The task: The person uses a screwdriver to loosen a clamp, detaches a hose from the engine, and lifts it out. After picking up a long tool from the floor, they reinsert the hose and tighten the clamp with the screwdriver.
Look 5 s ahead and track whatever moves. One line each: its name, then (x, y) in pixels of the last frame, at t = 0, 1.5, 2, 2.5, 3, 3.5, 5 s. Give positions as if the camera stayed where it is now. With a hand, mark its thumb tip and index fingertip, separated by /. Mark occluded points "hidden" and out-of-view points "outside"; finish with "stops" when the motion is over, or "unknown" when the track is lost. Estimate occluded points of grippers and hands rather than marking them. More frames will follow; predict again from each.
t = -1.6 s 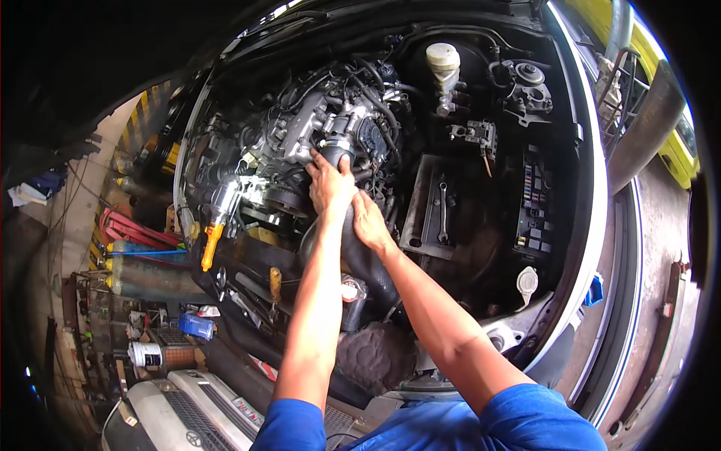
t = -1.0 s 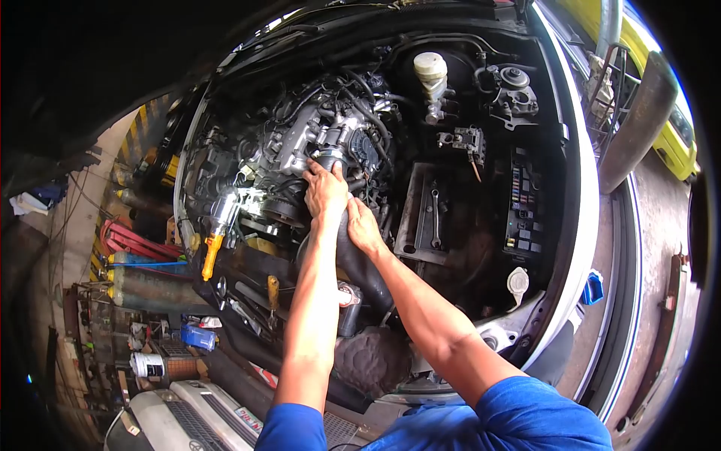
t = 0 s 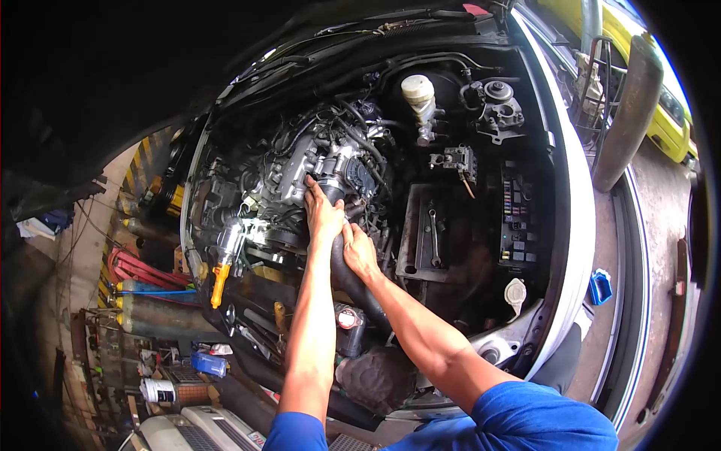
black curved rubber hose: (341, 271) (337, 273) (338, 246) (313, 232) (326, 371) (335, 442) (421, 381)
metal hose clamp: (331, 184) (329, 185) (342, 236) (363, 310) (390, 401) outside (381, 414)
left hand: (340, 202)/(305, 177) (344, 209)/(308, 177) (355, 169)/(322, 130) (296, 151)/(239, 113) outside/(310, 448) unknown
right hand: (345, 221)/(348, 228) (325, 268)/(329, 242) (322, 234)/(333, 213) (339, 279)/(348, 221) (354, 321)/(355, 276) (366, 350)/(367, 307) (404, 341)/(431, 295)

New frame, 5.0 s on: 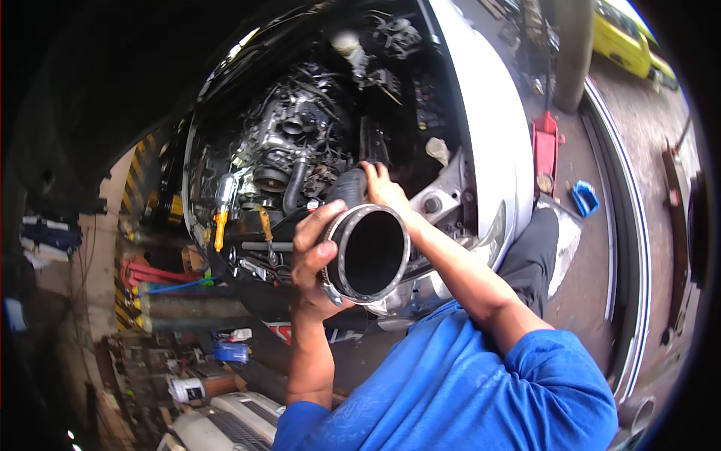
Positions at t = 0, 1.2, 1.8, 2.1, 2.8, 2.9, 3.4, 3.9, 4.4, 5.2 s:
black curved rubber hose: (348, 194) (279, 235) (276, 254) (267, 179) (298, 154) (297, 154) (298, 161) (303, 165) (297, 165) (299, 171)
metal hose clamp: (331, 242) hidden hidden (157, 190) hidden hidden hidden (273, 105) (268, 108) (262, 113)
left hand: (380, 269)/(327, 241) (203, 293)/(208, 245) (215, 282)/(222, 249) (159, 202)/(170, 187) (298, 101)/(287, 89) (296, 101)/(288, 90) (296, 105)/(286, 102) (296, 109)/(279, 109) (281, 118)/(281, 115) (280, 124)/(264, 123)
right hand: (353, 202)/(366, 162) (341, 233)/(338, 186) (319, 277)/(319, 217) (348, 164)/(360, 160) (318, 191)/(330, 174) (317, 191)/(332, 176) (320, 195)/(330, 183) (318, 196)/(329, 180) (320, 205)/(328, 183) (336, 216)/(330, 191)

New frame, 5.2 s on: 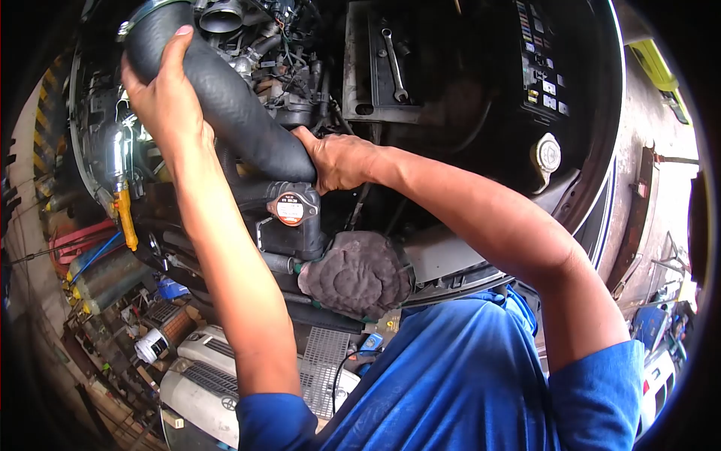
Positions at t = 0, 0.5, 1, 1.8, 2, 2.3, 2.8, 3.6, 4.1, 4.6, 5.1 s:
black curved rubber hose: (242, 124) (242, 130) (255, 115) (262, 138) (264, 133) (270, 132) (265, 124) (266, 120) (239, 100) stops
metal hose clamp: (149, 10) (171, 31) (209, 8) (212, 17) (217, 16) (218, 15) (221, 10) (221, 9) (212, 8) stops
left hand: (193, 26)/(155, 29) (193, 57)/(170, 52) (225, 38)/(198, 26) (218, 34)/(195, 42) (226, 30)/(203, 37) (231, 25)/(195, 45) (225, 16)/(196, 43) (242, 22)/(178, 21) (244, 316)/(244, 312) (248, 309)/(245, 307) (302, 329)/(295, 325)
right hand: (319, 194)/(298, 140) (320, 189)/(305, 148) (324, 191)/(321, 142) (233, 38)/(241, 54) (240, 35)/(243, 51) (244, 29)/(242, 49) (245, 28)/(251, 50) (260, 56)/(259, 60) (359, 190)/(362, 189) (330, 327)/(315, 324) (335, 322)/(329, 319)

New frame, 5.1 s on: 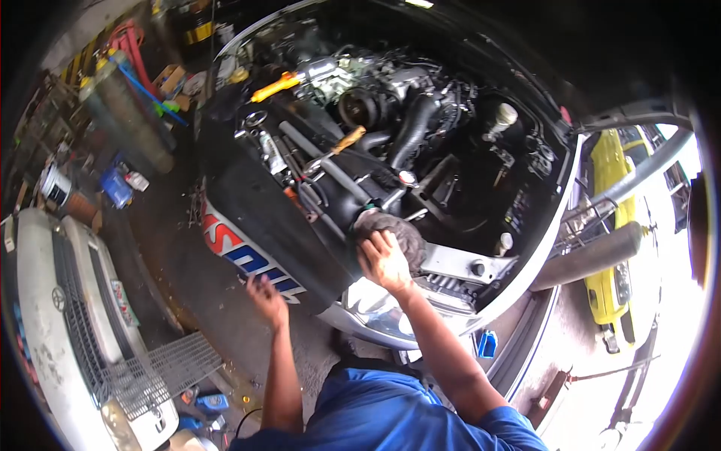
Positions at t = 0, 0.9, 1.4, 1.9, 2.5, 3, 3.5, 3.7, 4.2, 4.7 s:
black curved rubber hose: (412, 133) (412, 133) (412, 133) (412, 133) (402, 163) (407, 155) (414, 153) stops
orange-handled screwdriver: (293, 197) (293, 197) (300, 194) (336, 225) (526, 108) (511, 100) (507, 102) stops
left hand: (265, 279)/(256, 275) (257, 292)/(262, 290) (293, 189)/(284, 176) (285, 171)/(274, 161) (438, 118)/(422, 89) (439, 117)/(419, 91) (435, 117)/(425, 89) (437, 116)/(426, 90) (442, 115)/(427, 91) (440, 97)/(420, 92)
right hand: (360, 253)/(362, 245) (301, 206)/(312, 205) (309, 201)/(316, 201) (362, 227)/(348, 241) (528, 130)/(522, 130) (521, 121)/(513, 123) stops

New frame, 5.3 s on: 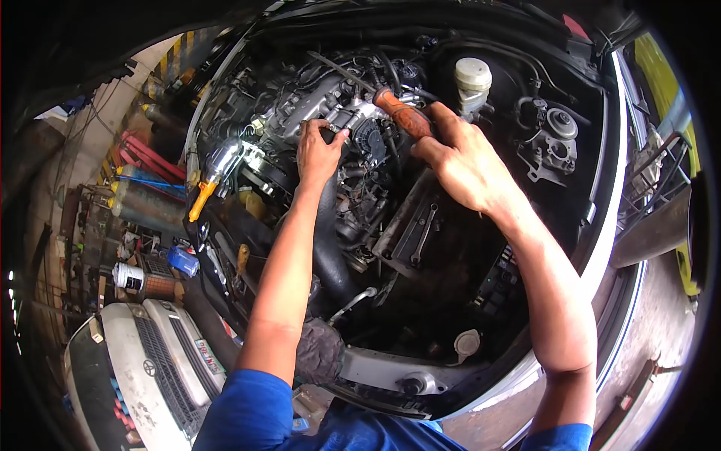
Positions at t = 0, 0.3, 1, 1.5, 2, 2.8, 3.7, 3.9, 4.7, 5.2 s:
orange-handled screwdriver: (386, 100) (389, 97) (375, 140) (372, 144) stops
right hand: (423, 142)/(432, 133) (419, 136)/(433, 130) (390, 153)/(399, 138) (400, 163)/(381, 140) (397, 164)/(383, 142) (397, 168)/(380, 145) (382, 155)/(386, 151) (387, 162)/(391, 143) (380, 157)/(383, 142) (387, 168)/(384, 145)

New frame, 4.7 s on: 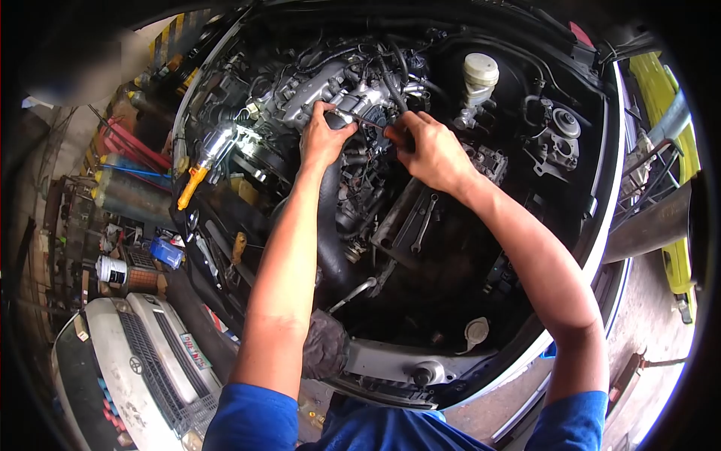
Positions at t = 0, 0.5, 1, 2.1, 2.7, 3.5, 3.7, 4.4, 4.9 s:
right hand: (394, 143)/(397, 128) (400, 155)/(399, 132) (401, 156)/(401, 132) (402, 154)/(400, 133) (402, 143)/(405, 129) (390, 137)/(400, 143) (399, 142)/(405, 130) stops

